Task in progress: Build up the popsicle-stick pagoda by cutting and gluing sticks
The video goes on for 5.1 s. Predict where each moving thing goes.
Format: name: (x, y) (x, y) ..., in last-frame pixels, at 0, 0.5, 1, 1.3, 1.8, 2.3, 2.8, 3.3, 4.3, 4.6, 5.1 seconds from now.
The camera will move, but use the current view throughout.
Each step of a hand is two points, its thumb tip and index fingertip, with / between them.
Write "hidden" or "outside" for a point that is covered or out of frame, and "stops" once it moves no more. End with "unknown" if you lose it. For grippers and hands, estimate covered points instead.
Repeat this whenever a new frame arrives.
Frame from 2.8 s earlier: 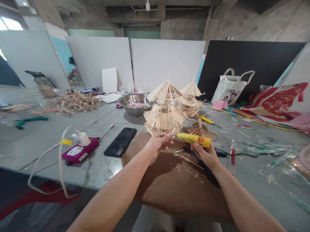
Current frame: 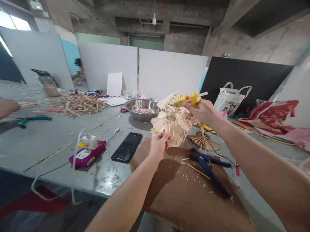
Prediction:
yellow hot glue gun: (188, 100) (183, 100) (183, 99) (199, 101) (225, 140) (224, 140) (224, 140) (224, 140) (223, 140) (223, 140) (227, 140)
short wooden stick: (169, 131) (168, 131) (168, 129) (167, 129) (165, 113) (168, 112) (168, 112) (168, 112) (169, 112) hidden hidden
left hand: (170, 132)/(169, 138) (169, 132)/(169, 137) (169, 131)/(168, 137) (168, 129)/(167, 136) (166, 113)/(165, 117) (168, 109)/(167, 114) (169, 108)/(168, 113) (169, 108)/(168, 112) (169, 108)/(168, 112) (168, 107)/(168, 113) (183, 132)/(181, 140)
right hand: (184, 104)/(187, 110) (179, 105)/(184, 108) (178, 105)/(185, 108) (194, 106)/(195, 113) (231, 142)/(220, 143) (228, 142)/(218, 143) (227, 142)/(217, 145) (227, 142)/(217, 145) (227, 142)/(217, 143) (227, 142)/(217, 143) (232, 141)/(220, 142)

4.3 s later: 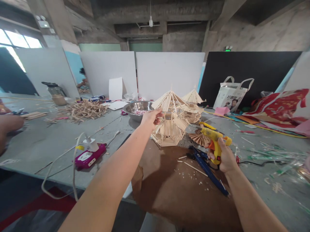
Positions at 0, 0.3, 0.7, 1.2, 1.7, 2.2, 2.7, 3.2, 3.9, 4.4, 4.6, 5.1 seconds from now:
yellow hot glue gun: (217, 137) (217, 137) (220, 137) (226, 138) (226, 139) (224, 139) (223, 140) (213, 146) (210, 145) (208, 145) stops
short wooden stick: (182, 157) (182, 157) (182, 157) (182, 157) (182, 157) (184, 156) (182, 150) (181, 143) (185, 145) (187, 153) (187, 153) (184, 149)
left hand: (162, 108)/(162, 112) (161, 108)/(161, 113) (176, 131)/(174, 140) (177, 142)/(175, 150) (179, 152)/(180, 153) (184, 157)/(182, 157) (181, 150)/(181, 152) (181, 147)/(182, 145) (185, 146)/(182, 143) (190, 154)/(190, 153) (190, 155)/(187, 160) (184, 151)/(180, 156)
right hand: (220, 139)/(211, 141) (221, 139)/(211, 141) (226, 138)/(215, 140) (232, 138)/(225, 137) (230, 137)/(223, 137) (228, 137)/(222, 136) (226, 137)/(220, 137) (214, 142)/(212, 142) (194, 148)/(195, 140) (189, 152)/(187, 155) (190, 151)/(189, 158) (210, 138)/(207, 147)

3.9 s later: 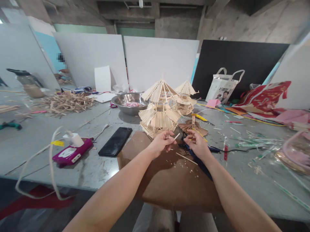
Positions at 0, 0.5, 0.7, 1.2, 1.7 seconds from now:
short wooden stick: (176, 137) (179, 144) (178, 145) (175, 141) (175, 146)
left hand: (176, 138)/(173, 135) (181, 145)/(181, 145) (181, 146)/(178, 151) (175, 143)/(171, 148) (173, 147)/(172, 146)
right hand: (185, 140)/(186, 131) (180, 143)/(178, 147) (181, 143)/(179, 149) (200, 129)/(198, 138) (198, 131)/(198, 131)

